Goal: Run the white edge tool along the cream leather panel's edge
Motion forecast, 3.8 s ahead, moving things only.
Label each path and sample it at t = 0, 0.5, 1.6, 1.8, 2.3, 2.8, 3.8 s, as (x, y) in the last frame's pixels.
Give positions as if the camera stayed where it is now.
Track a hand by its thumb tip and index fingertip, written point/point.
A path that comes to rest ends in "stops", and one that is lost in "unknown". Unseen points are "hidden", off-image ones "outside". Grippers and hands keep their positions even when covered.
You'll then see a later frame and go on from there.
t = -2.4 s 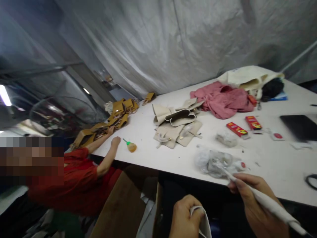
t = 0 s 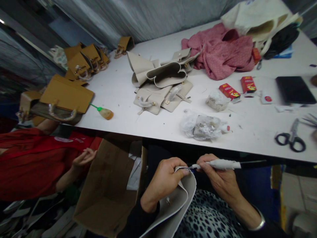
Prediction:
white edge tool: (222, 165) (215, 168) (235, 138) (225, 134) (232, 130) (210, 156) (204, 192)
cream leather bag: (176, 205) (175, 203) (172, 182) (168, 185) (160, 189) (162, 199) (160, 201)
left hand: (188, 172)/(190, 173) (186, 170)/(187, 173) (177, 159)/(175, 164) (174, 158)/(172, 162) (171, 156)/(171, 157) (174, 165)/(173, 165) (175, 165)/(173, 166)
right hand: (200, 162)/(198, 167) (192, 163)/(192, 168) (216, 132)/(213, 133) (211, 130)/(211, 131) (215, 128)/(215, 128) (188, 156)/(187, 161) (185, 180)/(187, 184)

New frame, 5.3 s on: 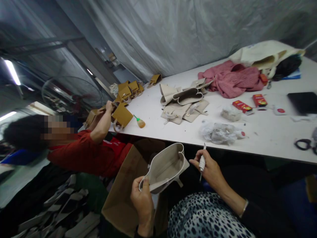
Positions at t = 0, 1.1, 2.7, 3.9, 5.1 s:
white edge tool: (203, 163) (181, 161) (188, 160) (184, 164) (244, 156)
cream leather bag: (165, 169) (165, 172) (167, 171) (163, 198) hidden
left hand: (147, 178)/(146, 179) (152, 183)/(150, 190) (151, 184)/(150, 192) (172, 165)/(180, 158) unknown
right hand: (191, 160)/(196, 159) (184, 160)/(179, 159) (179, 156)/(185, 156) (174, 162)/(180, 162) (227, 144)/(221, 137)

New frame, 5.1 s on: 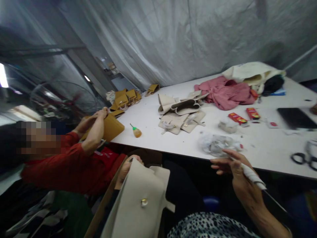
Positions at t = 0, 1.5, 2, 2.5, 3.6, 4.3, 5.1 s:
white edge tool: (249, 173) (232, 144) (246, 155) (244, 154) (242, 144) (240, 149) (226, 151)
cream leather bag: hidden (211, 185) (212, 189) (214, 188) (201, 184) (197, 190) (200, 192)
right hand: (231, 160)/(223, 151) (222, 141)/(223, 144) (230, 154)/(227, 161) (228, 154)/(227, 163) (227, 141)/(227, 143) (223, 143)/(223, 145) (213, 152)/(214, 161)

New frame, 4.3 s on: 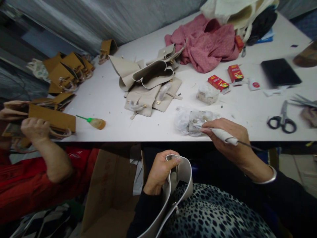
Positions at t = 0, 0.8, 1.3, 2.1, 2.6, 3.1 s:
white edge tool: (223, 136) (206, 140) (212, 151) (243, 150) (271, 195) (174, 204)
cream leather bag: (174, 193) (177, 197) (178, 199) (181, 218) (143, 237) outside
left hand: (183, 160)/(179, 159) (186, 163)/(183, 162) (186, 163)/(183, 162) (193, 170)/(188, 168) (139, 164)/(138, 159) (151, 188)/(151, 190)
right hand: (203, 132)/(202, 132) (191, 146)/(192, 155) (192, 156)/(193, 162) (216, 151)/(210, 154) (233, 171)/(226, 165) (153, 214)/(158, 192)

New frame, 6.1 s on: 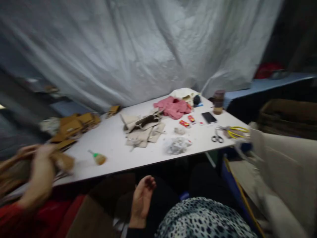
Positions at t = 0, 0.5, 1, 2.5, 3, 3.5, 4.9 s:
white edge tool: hidden hidden (180, 134) (123, 104) (125, 151) (169, 194) (164, 184)
cream leather bag: (147, 122) (147, 122) (147, 122) (132, 120) (124, 190) outside (141, 236)
left hand: (143, 183)/(147, 180) (139, 195)/(141, 195) (120, 160)/(125, 163) (101, 154)/(108, 154) outside unknown

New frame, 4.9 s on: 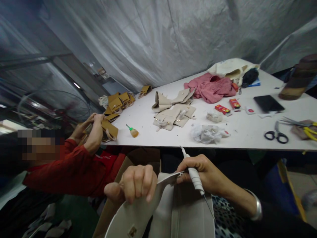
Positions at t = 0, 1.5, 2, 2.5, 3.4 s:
white edge tool: (194, 176) (231, 141) (231, 128) (218, 132) (213, 145)
cream leather bag: (166, 210) (195, 163) (195, 157) (195, 158) (191, 168)
left hand: (101, 191)/(126, 203) (194, 158)/(193, 165) (195, 154)/(194, 163) (194, 156)/(195, 162) (199, 162)/(201, 163)
right hand: (175, 178)/(177, 178) (217, 135)/(210, 135) (217, 127)/(216, 129) (208, 129)/(209, 131) (202, 148)/(202, 153)

